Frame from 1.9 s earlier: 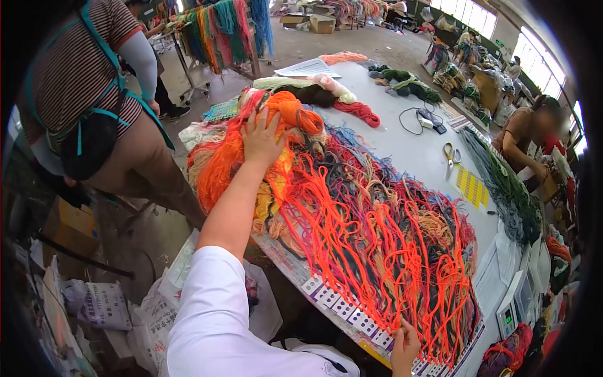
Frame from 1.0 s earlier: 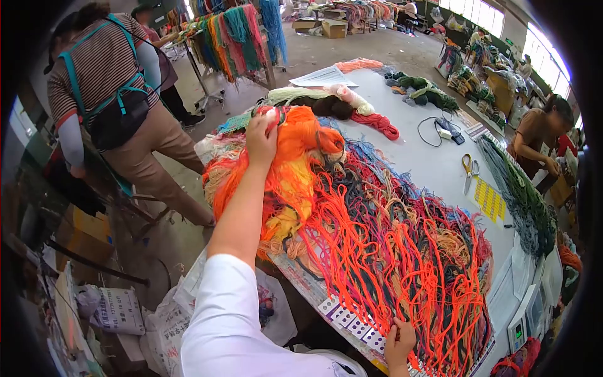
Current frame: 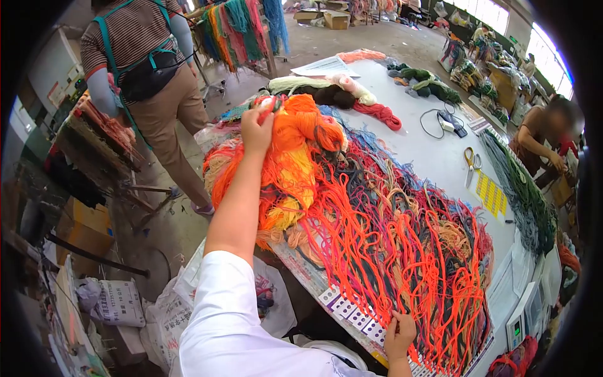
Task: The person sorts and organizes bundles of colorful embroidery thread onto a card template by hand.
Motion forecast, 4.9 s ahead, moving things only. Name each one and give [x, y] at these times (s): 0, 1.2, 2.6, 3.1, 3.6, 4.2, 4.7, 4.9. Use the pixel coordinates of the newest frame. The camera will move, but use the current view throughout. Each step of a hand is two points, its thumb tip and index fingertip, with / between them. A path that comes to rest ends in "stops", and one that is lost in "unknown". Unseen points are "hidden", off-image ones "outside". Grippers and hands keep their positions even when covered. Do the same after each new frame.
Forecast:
orange thread skein: [296, 130] [405, 320] [372, 366] outside [366, 374] outside outside outside
left hand: [271, 116]/[264, 111] [390, 347]/[415, 328] [362, 359]/[366, 353] [359, 369]/[363, 360] outside [368, 359]/[371, 360] outside outside/[395, 373]
right hand: [395, 321]/[395, 315] [408, 330]/[430, 308] outside outside/[385, 376] [387, 376]/[390, 370] outside/[371, 375] [346, 374]/[349, 364] outside

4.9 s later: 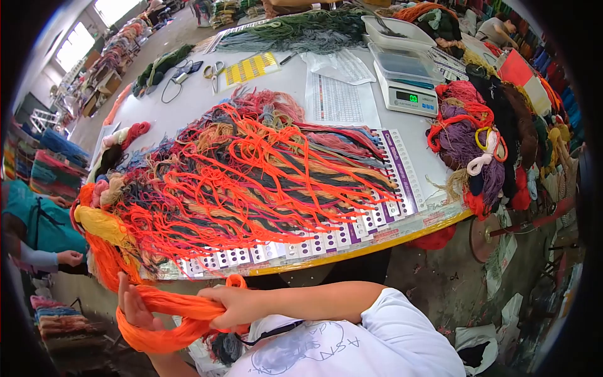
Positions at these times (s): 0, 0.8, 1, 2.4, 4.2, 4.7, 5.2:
orange thread skein: [179, 316] [216, 321] [213, 315] [88, 238] [95, 252] stops
left hand: [152, 318]/[119, 283] [223, 345]/[238, 318] [208, 336]/[233, 316] [75, 205]/[64, 196] unknown
right hand: [217, 327]/[197, 308] [229, 308]/[213, 294] [223, 302]/[208, 289] [256, 265]/[251, 257] unknown

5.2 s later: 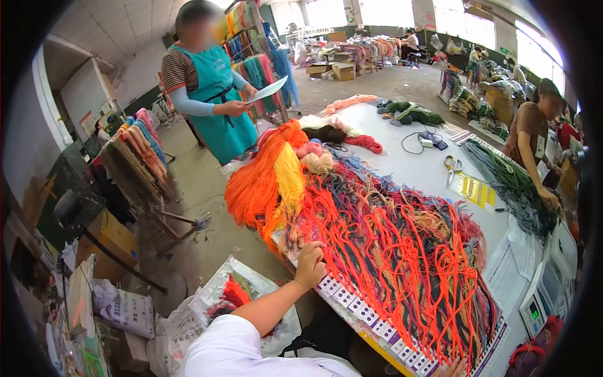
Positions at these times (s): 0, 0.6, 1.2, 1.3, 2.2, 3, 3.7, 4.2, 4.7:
left hand: [321, 260]/[317, 260] [321, 260]/[317, 260] [322, 259]/[320, 258] [323, 260]/[325, 256] [329, 256]/[332, 243] stops
right hand: [445, 365]/[461, 356] [444, 365]/[461, 356] [442, 364]/[460, 354] [439, 366]/[460, 354] [455, 370]/[472, 361] outside/[478, 367] outside outside/[474, 376] outside/[473, 375]

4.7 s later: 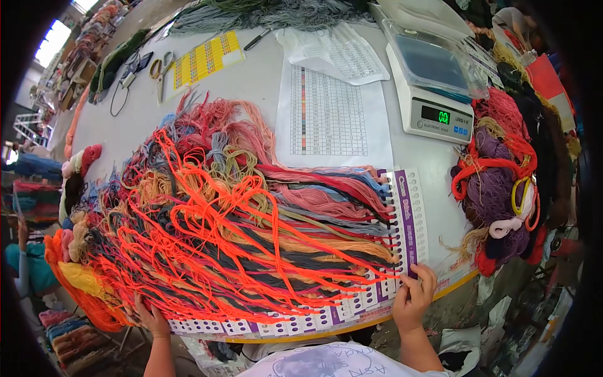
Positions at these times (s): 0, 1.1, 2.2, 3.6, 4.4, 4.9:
thin red thread bundle: [488, 164] [488, 164] [488, 164] [488, 164] [500, 159] hidden
left hand: [150, 305]/[139, 293] [151, 305]/[138, 293] [150, 303]/[139, 292] [227, 334]/[206, 325] [343, 347]/[358, 344] [401, 363]/[419, 360]

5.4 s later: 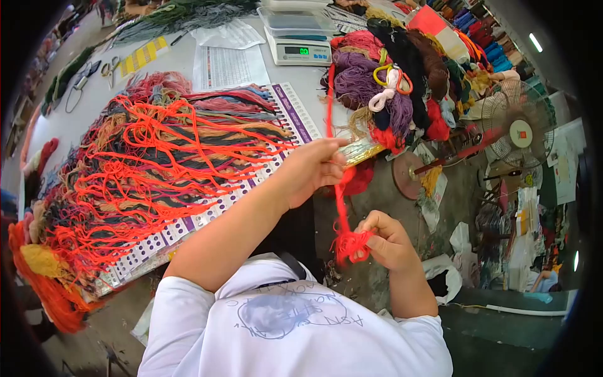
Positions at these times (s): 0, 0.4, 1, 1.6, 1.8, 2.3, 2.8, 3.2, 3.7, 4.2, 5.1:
thin red thread bundle: [339, 193] [311, 192] [188, 188] [101, 250] [61, 276] [76, 304] outside [100, 333] [140, 288] [136, 281] [142, 273]
left hand: [330, 146]/[342, 146] [305, 161]/[329, 166] [144, 224]/[152, 223] [70, 322]/[71, 308] unknown
right hand: [371, 240]/[369, 239] [319, 285]/[313, 279] [196, 207]/[191, 196] [76, 217]/[95, 213] unknown

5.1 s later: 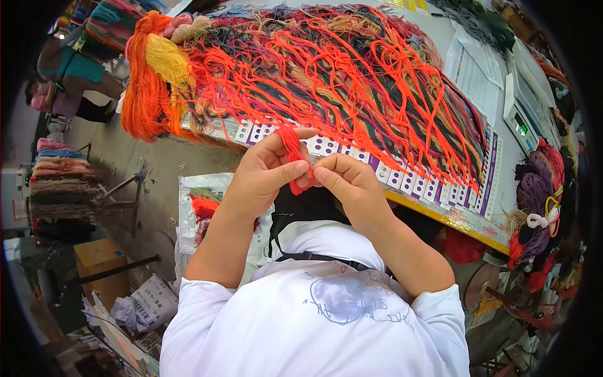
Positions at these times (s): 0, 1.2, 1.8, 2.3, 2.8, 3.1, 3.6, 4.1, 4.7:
thin red thread bundle: [296, 160] [327, 153] [334, 151] [335, 149] [335, 147] [331, 145] [219, 165] [162, 185] [227, 122]
left hand: [303, 162]/[311, 133] [331, 163]/[337, 140] [338, 161]/[344, 140] [338, 159]/[344, 138] [339, 157]/[345, 137] [334, 158]/[341, 135] [165, 165]/[167, 174] [125, 155]/[131, 152] [235, 127]/[239, 126]
right hand: [320, 170]/[311, 175] [335, 179]/[336, 182] [344, 177]/[341, 177] [346, 174]/[343, 177] [348, 174]/[344, 175] [348, 173]/[344, 174] [514, 153]/[509, 151] [556, 123]/[550, 110] [247, 127]/[251, 127]

